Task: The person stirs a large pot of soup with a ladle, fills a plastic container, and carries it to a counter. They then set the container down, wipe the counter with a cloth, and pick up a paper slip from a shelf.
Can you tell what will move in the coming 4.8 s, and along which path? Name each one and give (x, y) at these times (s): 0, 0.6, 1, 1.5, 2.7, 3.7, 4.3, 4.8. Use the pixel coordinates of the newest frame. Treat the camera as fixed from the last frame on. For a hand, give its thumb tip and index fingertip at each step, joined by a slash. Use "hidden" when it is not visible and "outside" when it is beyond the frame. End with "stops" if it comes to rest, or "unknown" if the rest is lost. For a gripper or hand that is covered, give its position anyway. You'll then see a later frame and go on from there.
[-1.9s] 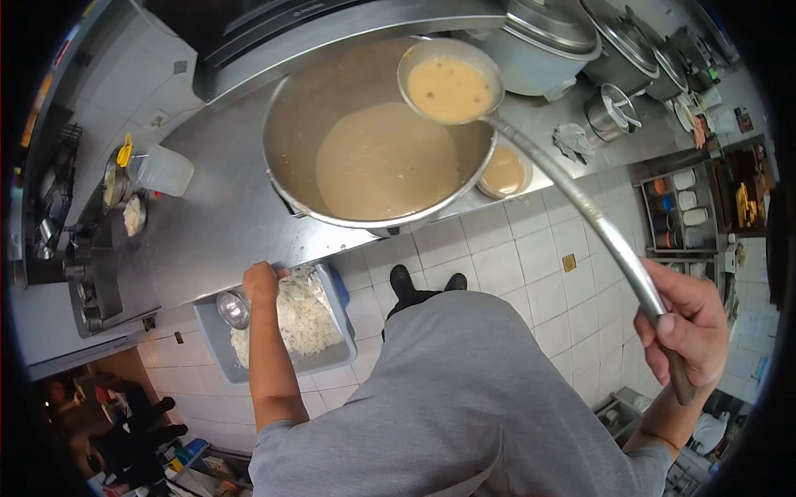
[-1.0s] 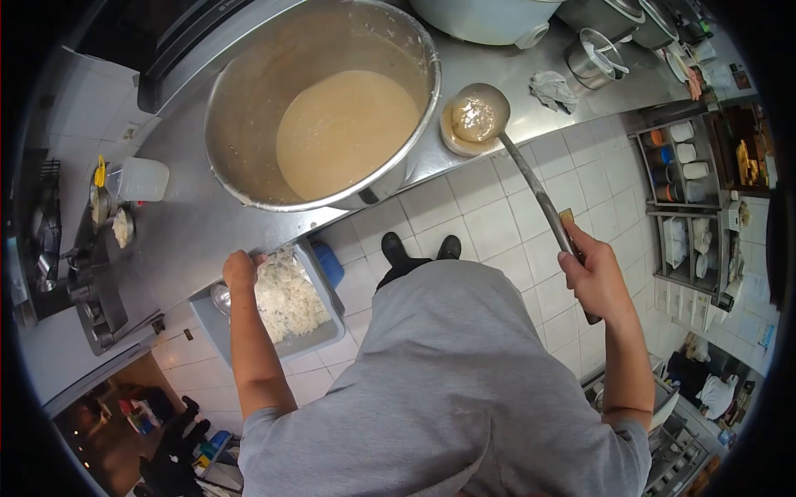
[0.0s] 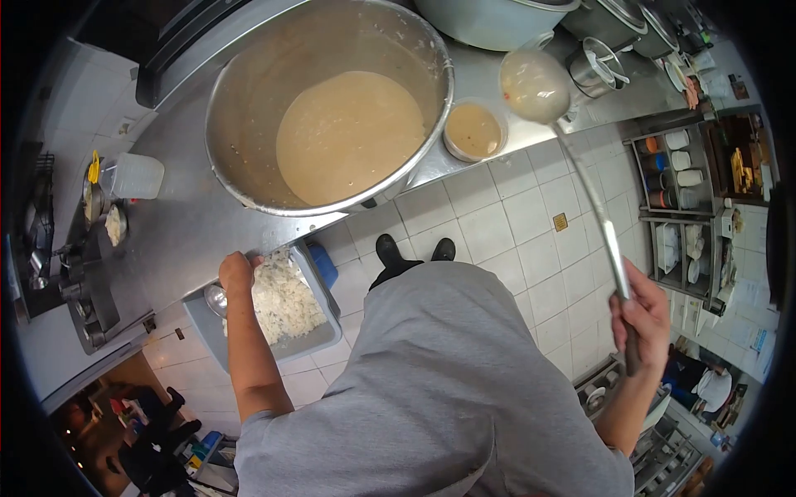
long metal ladle: (586, 184) (357, 89) (346, 102) (347, 115) (334, 129) (338, 73) (314, 109) (302, 135)
right hand: (627, 300)/(620, 257) (489, 90)/(427, 71) (420, 52)/(383, 57) (409, 65)/(381, 76) (409, 90)/(382, 92) (424, 51)/(387, 45) (367, 105)/(364, 106) (351, 134)/(347, 137)

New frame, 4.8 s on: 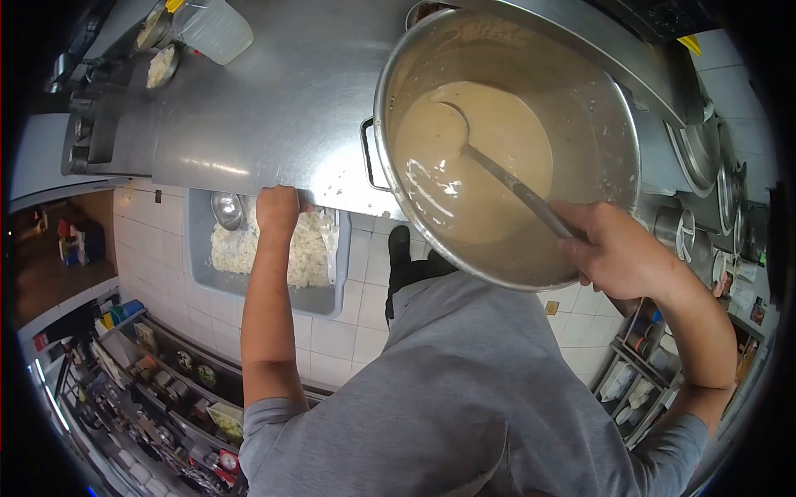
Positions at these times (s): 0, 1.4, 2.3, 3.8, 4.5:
long metal ladle: (512, 184) (519, 210) (530, 210) (543, 273) (574, 304)
right hand: (571, 246)/(552, 228) (600, 284)/(574, 251) (616, 302)/(589, 264) (531, 410)/(555, 364) (541, 429)/(568, 387)

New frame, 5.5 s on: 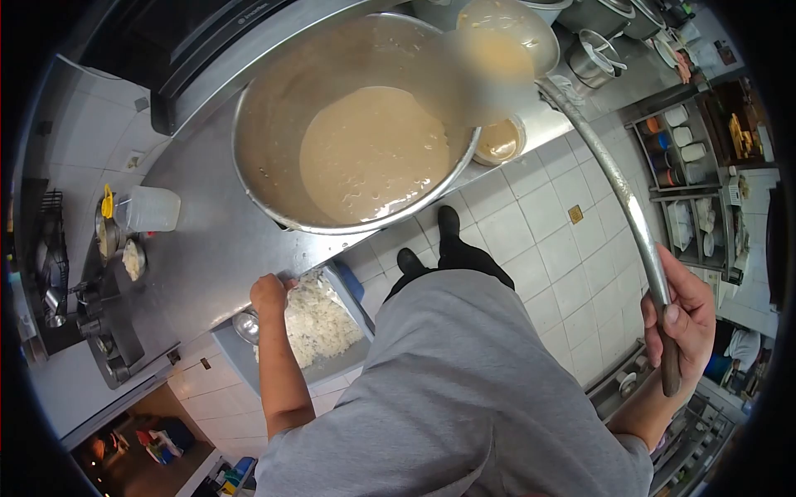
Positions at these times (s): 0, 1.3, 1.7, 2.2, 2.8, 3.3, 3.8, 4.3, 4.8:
long metal ladle: (612, 171) (623, 195) (538, 116) (410, 77) (413, 34) (403, 72) (408, 126) (385, 155) (353, 149)
left hand: (295, 284)/(276, 289) (289, 279)/(267, 283) (283, 252)/(252, 250) (280, 252)/(249, 244) (278, 254)/(251, 244) (267, 244)/(256, 247) (278, 252)/(254, 247) stops
right hand: (672, 306)/(656, 242) (653, 289)/(645, 245) (616, 217)/(584, 152) (476, 105)/(465, 89) (439, 62)/(424, 49) (427, 37)/(430, 35) (458, 54)/(442, 67) (444, 102)/(449, 110) (405, 112)/(411, 121)

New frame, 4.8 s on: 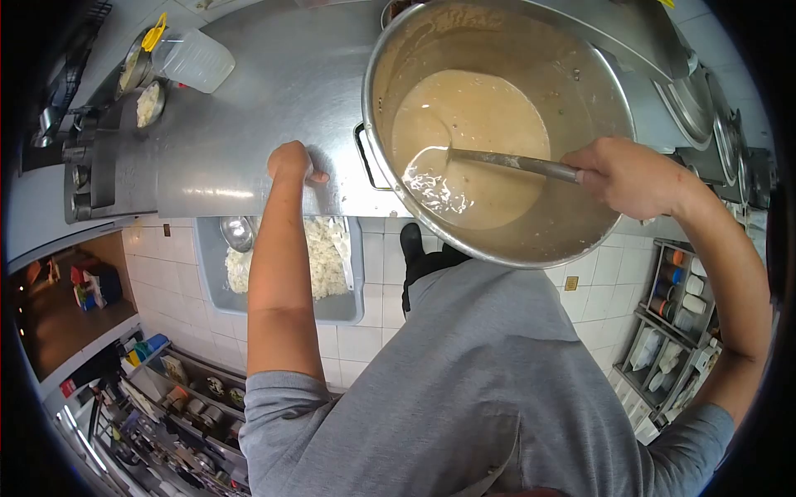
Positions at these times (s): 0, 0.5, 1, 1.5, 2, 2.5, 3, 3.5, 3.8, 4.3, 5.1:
long metal ladle: (510, 162) (518, 154) (527, 168) (547, 183) (551, 208) (571, 244) (574, 256) (562, 283) (579, 343) (579, 372) (533, 307)
right hand: (589, 179)/(578, 182) (613, 194)/(589, 175) (624, 244)/(605, 209) (624, 286)/(614, 243) (607, 341)/(614, 295) (597, 371)/(612, 328) (593, 382)/(603, 341) (583, 411)/(598, 369) (583, 448)/(601, 398) (569, 454)/(587, 413) (569, 447)/(591, 402)

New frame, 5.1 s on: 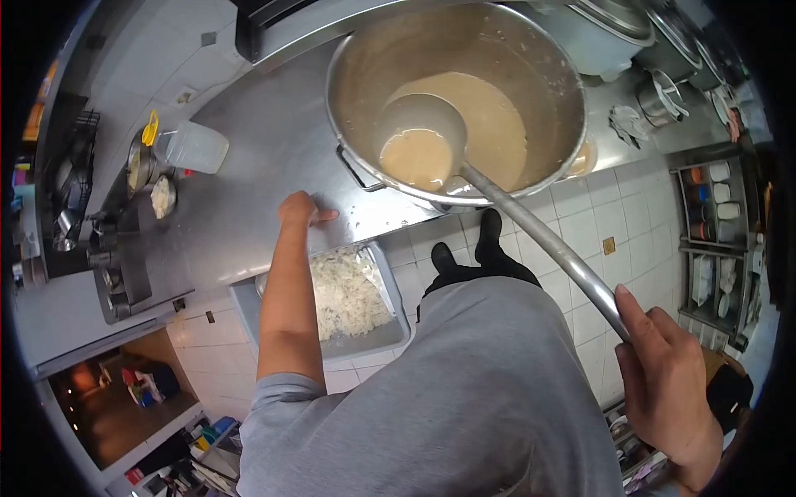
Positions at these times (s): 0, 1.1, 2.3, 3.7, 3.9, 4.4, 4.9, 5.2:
long metal ladle: (522, 220) (532, 204) (691, 194) (690, 188) (685, 149) (508, 80) (472, 70) (487, 68)
left hand: (324, 219)/(296, 216) (331, 217)/(306, 201) (332, 216)/(305, 206) (326, 217)/(309, 203) (335, 217)/(312, 203) (331, 216)/(306, 209) stops
right hand: (633, 357)/(627, 289) (659, 346)/(649, 270) (720, 306)/(724, 268) (719, 310)/(720, 272) (749, 288)/(748, 251) (632, 108)/(585, 75) (565, 68)/(524, 52) (564, 48)/(528, 41)

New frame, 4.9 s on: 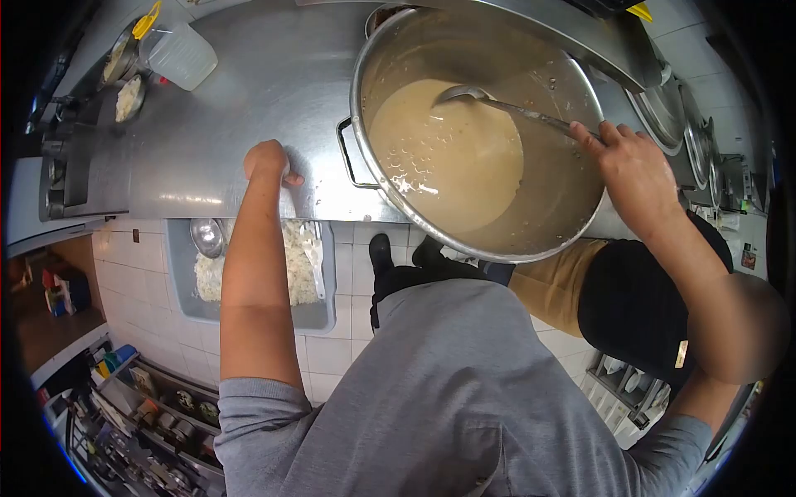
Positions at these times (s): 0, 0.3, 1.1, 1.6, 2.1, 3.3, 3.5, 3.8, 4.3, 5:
long metal ladle: (522, 112) (542, 120) (550, 181) (536, 208) (533, 220) (539, 161) (536, 157) (526, 158) (528, 166) (545, 180)
right hand: (611, 161)/(582, 124) (624, 147)/(596, 120) (639, 177)/(607, 165) (616, 247)/(589, 219) (610, 257)/(578, 240) (591, 212)/(572, 188) (595, 221)/(575, 192) (593, 244)/(574, 220) (582, 293)/(569, 264) (568, 339)/(566, 308)

